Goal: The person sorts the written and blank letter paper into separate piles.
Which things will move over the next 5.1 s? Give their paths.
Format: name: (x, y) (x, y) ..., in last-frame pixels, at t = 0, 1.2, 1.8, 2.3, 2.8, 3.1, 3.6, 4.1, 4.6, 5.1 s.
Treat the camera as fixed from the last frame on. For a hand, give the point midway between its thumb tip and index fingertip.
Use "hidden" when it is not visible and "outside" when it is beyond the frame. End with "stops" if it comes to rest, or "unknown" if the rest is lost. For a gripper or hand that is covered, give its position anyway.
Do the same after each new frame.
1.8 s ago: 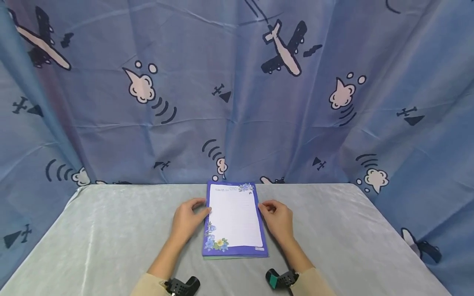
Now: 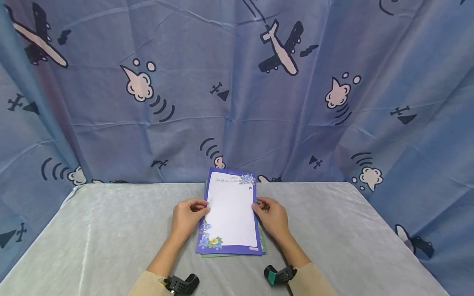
purple-bordered written letter paper: (230, 210) (250, 202) (267, 196) (289, 193) (294, 199) (292, 207) (289, 214) stops
left hand: (217, 206) (230, 200) (248, 190) (271, 188) (274, 195) (273, 202) (272, 207) stops
right hand: (263, 202) (283, 189) (298, 184) (319, 182) (325, 189) (319, 195) (315, 202) stops

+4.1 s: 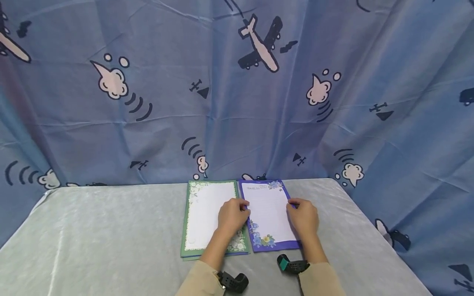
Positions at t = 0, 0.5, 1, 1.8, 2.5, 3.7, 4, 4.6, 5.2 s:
left hand: (257, 207) (258, 208) (257, 206) (232, 199) (199, 202) (201, 208) stops
right hand: (298, 202) (297, 202) (298, 202) (297, 201) (296, 201) (243, 201) (244, 205) (242, 210) (241, 211)

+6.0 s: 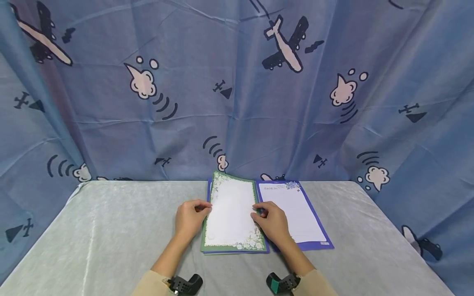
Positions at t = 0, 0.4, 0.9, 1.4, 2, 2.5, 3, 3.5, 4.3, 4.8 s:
green-bordered blank letter paper: (233, 213) (234, 212) (234, 209) (234, 206) (235, 208) (235, 210) (229, 202) (203, 188) (167, 189) (169, 197)
left hand: (219, 206) (219, 205) (219, 202) (219, 201) (219, 202) (218, 204) (210, 194) (182, 181) (149, 180) (152, 186)
right hand: (260, 210) (262, 210) (263, 209) (264, 208) (266, 206) (269, 201) (265, 191) (240, 177) (205, 183) (206, 190)

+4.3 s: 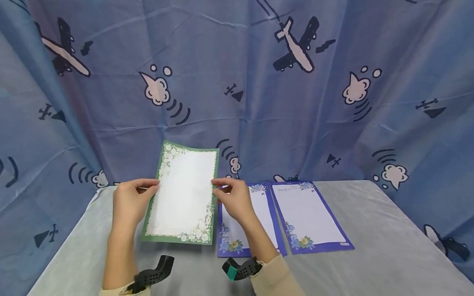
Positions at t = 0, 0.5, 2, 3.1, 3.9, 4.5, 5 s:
green-bordered blank letter paper: (184, 193) (185, 201) (189, 218) stops
left hand: (166, 184) (168, 191) (176, 212) (176, 215) (210, 196) (237, 208) (237, 211)
right hand: (220, 186) (221, 193) (223, 207) (223, 208) (241, 200) (277, 205) (282, 211)

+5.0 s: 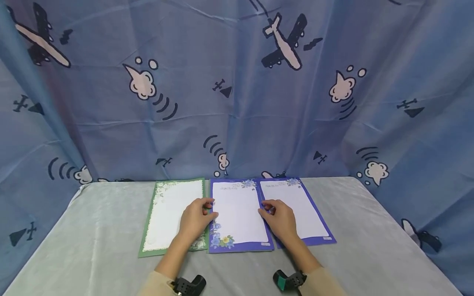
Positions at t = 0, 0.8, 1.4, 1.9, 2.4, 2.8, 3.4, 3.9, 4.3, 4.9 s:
purple-bordered written letter paper: (238, 214) (238, 213) (238, 212) (239, 210) (241, 207) (243, 206) (253, 199) (272, 191) (288, 187) (293, 194)
left hand: (224, 207) (226, 210) (226, 210) (226, 210) (225, 205) (226, 204) (235, 195) (255, 184) (273, 180) (277, 189)
right hand: (269, 207) (269, 207) (269, 206) (270, 204) (273, 201) (275, 199) (284, 188) (302, 181) (317, 180) (326, 184)

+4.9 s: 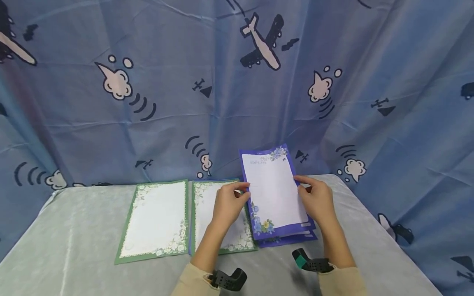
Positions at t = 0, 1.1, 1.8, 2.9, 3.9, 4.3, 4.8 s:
purple-bordered written letter paper: (273, 192) (275, 209) stops
left hand: (259, 189) (263, 209) (261, 211) (262, 210) (248, 204) (223, 203) (204, 205)
right hand: (306, 181) (306, 197) (304, 200) (301, 201) (299, 200) unknown

